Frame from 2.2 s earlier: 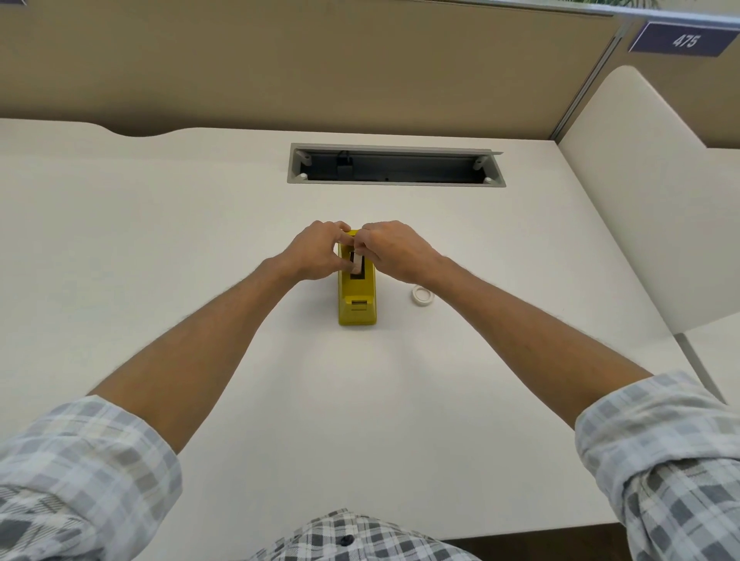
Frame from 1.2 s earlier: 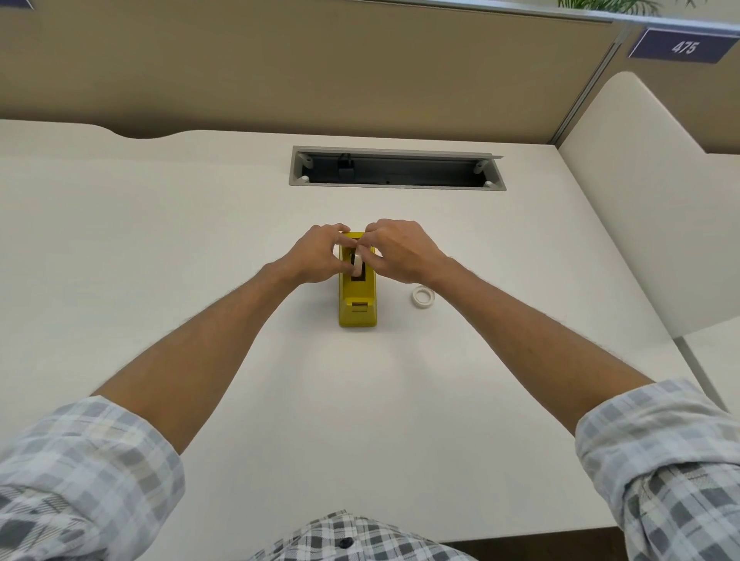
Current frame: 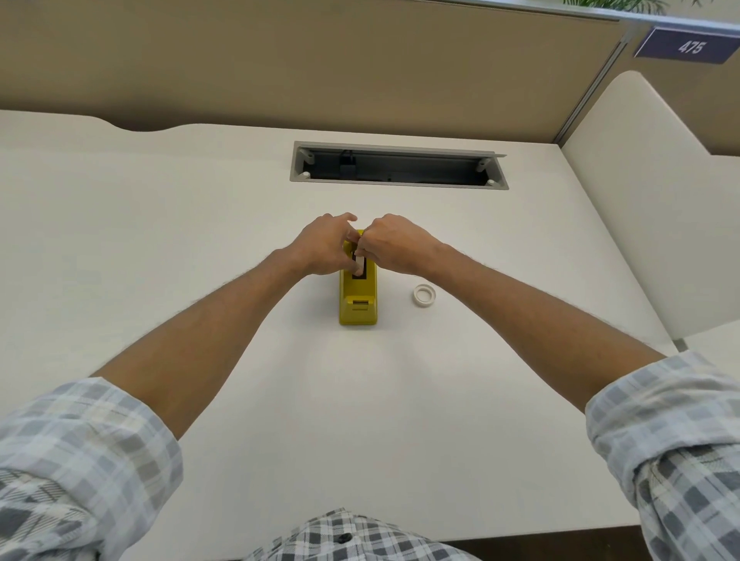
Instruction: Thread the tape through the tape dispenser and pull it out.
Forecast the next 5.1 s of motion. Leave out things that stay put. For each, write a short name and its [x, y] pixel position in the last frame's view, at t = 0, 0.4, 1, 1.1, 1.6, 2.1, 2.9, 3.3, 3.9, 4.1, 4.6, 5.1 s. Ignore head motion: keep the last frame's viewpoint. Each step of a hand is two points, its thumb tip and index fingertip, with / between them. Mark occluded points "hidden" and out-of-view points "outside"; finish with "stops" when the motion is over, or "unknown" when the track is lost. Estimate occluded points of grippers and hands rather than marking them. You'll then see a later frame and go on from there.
right hand: [357, 252]/[361, 249] [359, 245]/[367, 247] [355, 241]/[367, 248] [359, 246]/[364, 250] [358, 247]/[359, 250] [363, 244]/[363, 250] [358, 252]/[359, 251] [360, 241]/[360, 244] [365, 241]/[368, 245] [364, 243]/[367, 245] [368, 252]/[370, 254] [370, 266]/[369, 271]

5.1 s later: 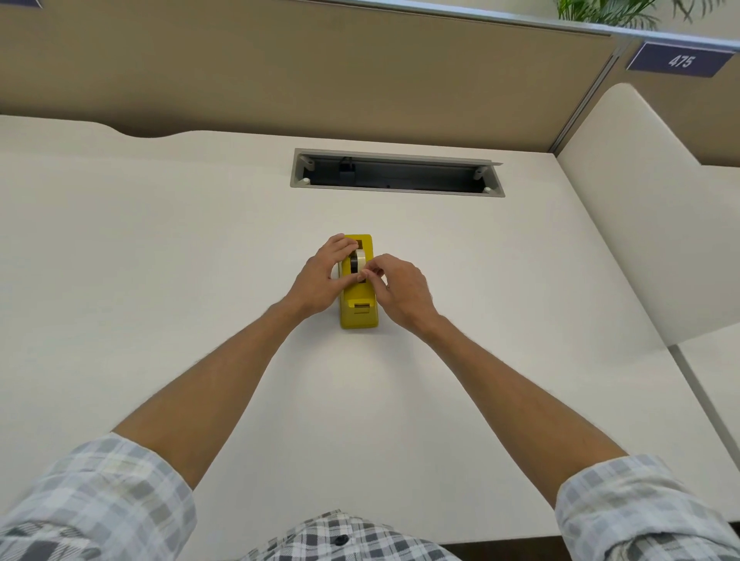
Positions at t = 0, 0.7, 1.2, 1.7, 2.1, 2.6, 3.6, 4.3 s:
left hand: [362, 273]/[355, 245] [358, 286]/[355, 243] [363, 287]/[352, 239] [359, 286]/[338, 242] [357, 288]/[339, 245] [357, 287]/[347, 272] [355, 290]/[355, 287] [353, 287]/[354, 287]
right hand: [368, 270]/[367, 275] [367, 278]/[367, 282] [368, 288]/[371, 292] [368, 296]/[370, 299] [367, 306]/[369, 307] [367, 313]/[368, 314] [364, 327]/[366, 329] [363, 328]/[366, 331]

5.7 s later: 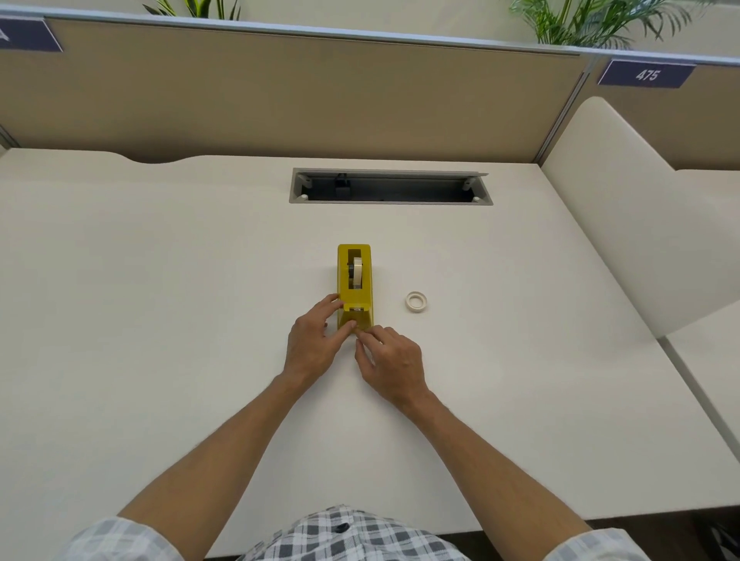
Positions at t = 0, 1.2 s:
right hand: [361, 340]/[361, 334] [363, 326]/[372, 301]

